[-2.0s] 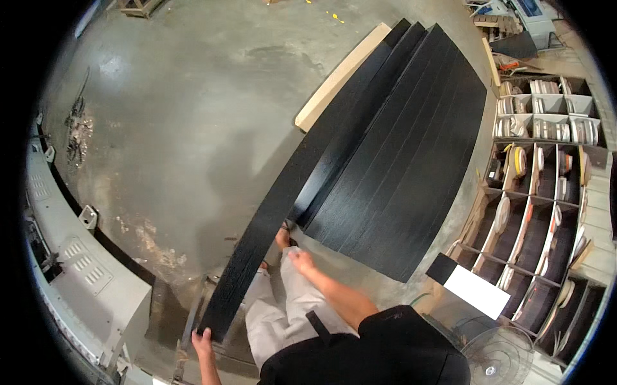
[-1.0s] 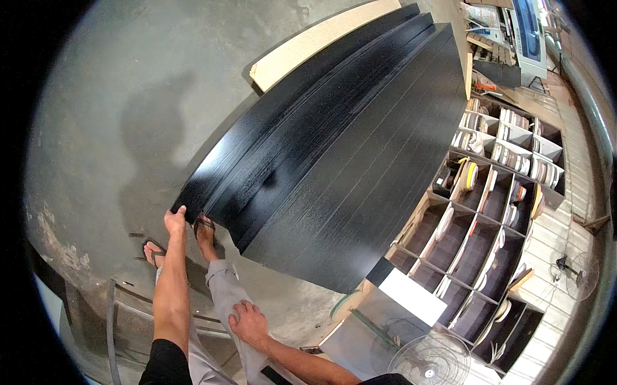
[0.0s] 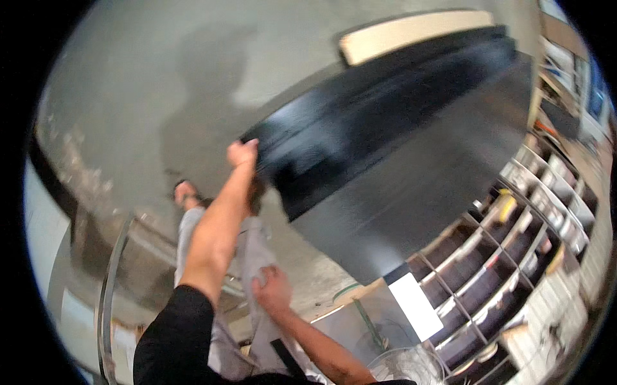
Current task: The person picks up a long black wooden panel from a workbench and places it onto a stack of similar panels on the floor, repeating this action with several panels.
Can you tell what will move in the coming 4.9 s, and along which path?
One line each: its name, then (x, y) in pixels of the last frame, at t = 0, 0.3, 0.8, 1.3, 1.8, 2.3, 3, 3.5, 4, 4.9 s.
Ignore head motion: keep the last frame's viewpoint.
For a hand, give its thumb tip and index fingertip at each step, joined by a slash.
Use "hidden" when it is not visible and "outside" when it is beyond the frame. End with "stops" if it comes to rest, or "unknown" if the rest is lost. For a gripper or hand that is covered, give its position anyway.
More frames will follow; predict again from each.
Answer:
long black wooden panel: (362, 77) (381, 72) stops
left hand: (257, 141)/(247, 146) (247, 168)/(240, 170) (258, 250)/(256, 247) (262, 249)/(261, 248) (260, 241)/(261, 241) (260, 241)/(260, 243) (260, 247)/(260, 247) (244, 253)/(241, 247) unknown
right hand: (258, 280)/(265, 269) (258, 280)/(264, 270) (259, 275)/(266, 265) (263, 273)/(270, 264) (264, 271)/(269, 260) (263, 272)/(268, 261) (264, 271)/(269, 261) (269, 257)/(273, 247) (273, 238)/(267, 228) (247, 291)/(250, 291)

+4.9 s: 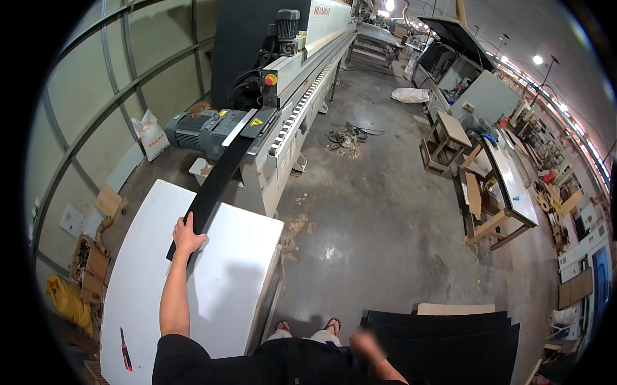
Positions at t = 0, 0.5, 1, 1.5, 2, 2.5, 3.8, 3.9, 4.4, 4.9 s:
long black wooden panel: (214, 185) (207, 205) (185, 236) (175, 247) (176, 250) (180, 260) (217, 277) (217, 280) (308, 268) (389, 304)
left hand: (203, 239)/(188, 213) (210, 231)/(193, 208) (216, 219)/(197, 197) (212, 226)/(193, 204) (214, 223)/(195, 200) (201, 250)/(184, 223) (233, 384)/(204, 362) outside/(206, 365) (250, 362)/(237, 333) (285, 318)/(282, 295)
right hand: (351, 340)/(352, 341) (369, 350)/(368, 352) (366, 353)/(364, 355) (366, 347)/(366, 347) (361, 355)/(361, 357) (356, 352)/(357, 350) (230, 277)/(230, 283) (230, 281)/(231, 286) (316, 275)/(309, 277) (393, 301)/(386, 298)

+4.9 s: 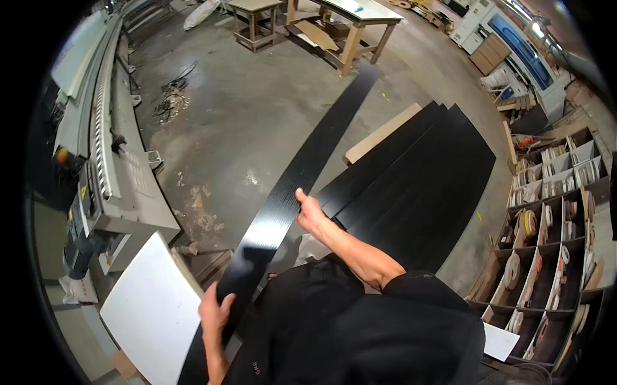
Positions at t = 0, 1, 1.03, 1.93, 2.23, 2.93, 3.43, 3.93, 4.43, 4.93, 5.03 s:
long black wooden panel: (281, 204) (333, 184) (331, 184) (350, 177) (356, 177) (361, 171) (338, 196) stops
left hand: (233, 297)/(213, 283) (159, 305)/(156, 317) (162, 302)/(158, 313) (293, 230)/(284, 225) (307, 223)/(301, 226) (317, 215)/(313, 218) (321, 262)/(319, 267) (322, 259)/(323, 264) (316, 249)/(317, 253) (257, 241)/(256, 241) (268, 239)/(266, 239)
right hand: (298, 188)/(291, 191) (351, 185)/(345, 185) (350, 186)/(343, 186) (312, 259)/(323, 257) (320, 258)/(330, 257) (327, 254)/(336, 254) (325, 254)/(334, 252) (319, 253)/(329, 249) (317, 252)/(327, 247) (311, 228)/(313, 227) (284, 220)/(284, 218)

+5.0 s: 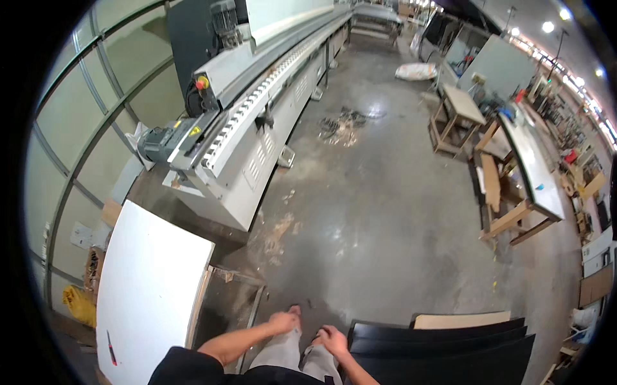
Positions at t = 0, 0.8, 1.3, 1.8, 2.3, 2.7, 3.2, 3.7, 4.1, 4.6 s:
long black wooden panel: hidden hidden hidden (50, 276) (50, 276) (50, 276) (120, 243) (122, 254) (115, 273) (115, 279)
left hand: (294, 325)/(293, 323) (310, 338)/(311, 331) (279, 340)/(281, 334) (272, 342)/(273, 335) (274, 340)/(275, 332) (263, 330)/(265, 320) (165, 246)/(150, 227) (168, 233)/(154, 214) (167, 236)/(153, 215) (152, 266)/(141, 241)
right hand: (318, 334)/(321, 330) (199, 361)/(195, 355) (172, 365)/(170, 360) (174, 359)/(174, 353) (173, 359)/(175, 353) (203, 345)/(203, 333) (283, 353)/(290, 347) (282, 360)/(289, 357) (282, 364)/(289, 361) (279, 360)/(286, 356)

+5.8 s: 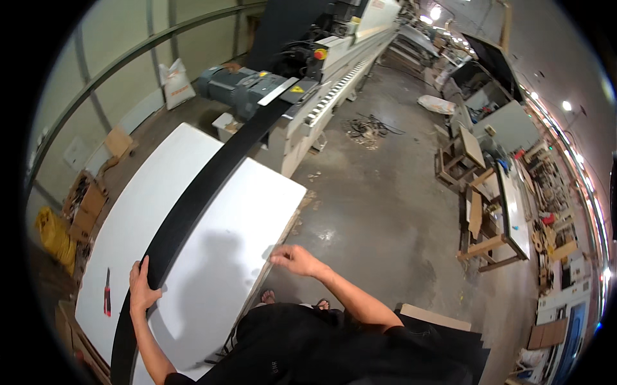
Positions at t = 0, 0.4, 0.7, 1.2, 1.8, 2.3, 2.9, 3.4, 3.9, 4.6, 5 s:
long black wooden panel: (174, 234) (169, 242) (190, 224) (224, 256) (440, 260) (457, 309) (439, 308) (437, 300) (415, 313) (408, 318) (403, 316)
left hand: (156, 294)/(144, 258) (151, 331)/(132, 294) (159, 350)/(133, 324) outside/(140, 367) (230, 317)/(235, 277) (342, 285)/(353, 250) (299, 249)/(291, 234) (353, 280)/(359, 274) (358, 301)/(366, 299) (355, 308)/(363, 307) (357, 312)/(359, 302)
right hand: (273, 259)/(273, 258) (227, 217)/(227, 223) (212, 202)/(211, 208) (217, 272)/(219, 272) (385, 261)/(383, 262) (396, 297)/(392, 294) (397, 315)/(386, 314) (363, 312)/(358, 308) (315, 316)/(320, 324) (320, 321)/(324, 328) (325, 328)/(329, 333)

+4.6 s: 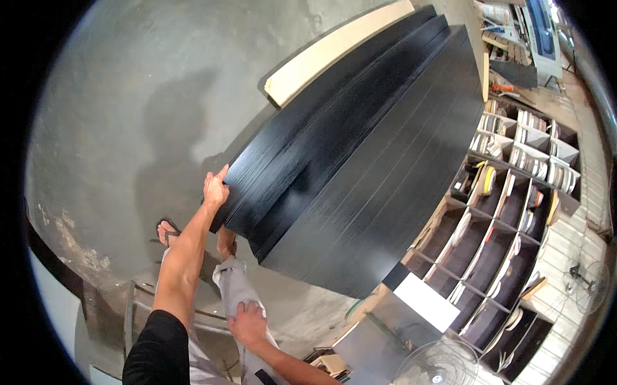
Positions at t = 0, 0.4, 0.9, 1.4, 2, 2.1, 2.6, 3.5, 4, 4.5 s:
long black wooden panel: (301, 109) (291, 119) (282, 118) (303, 113) (295, 111) stops
left hand: (222, 187)/(226, 166) (230, 191)/(212, 177) (220, 207)/(217, 210) (231, 200)/(226, 207) (240, 282)/(239, 282) (239, 282)/(238, 281) (238, 283)/(236, 281) (246, 283)/(244, 281) (246, 280)/(245, 280) (249, 283)/(248, 282)
right hand: (233, 318)/(244, 306) (245, 315)/(254, 301) (251, 314)/(259, 298) (255, 310)/(264, 294) (249, 304)/(255, 297) (248, 302)/(255, 296) (246, 304)/(252, 298) (250, 306)/(257, 299) (253, 302)/(259, 295) (255, 301)/(260, 294)

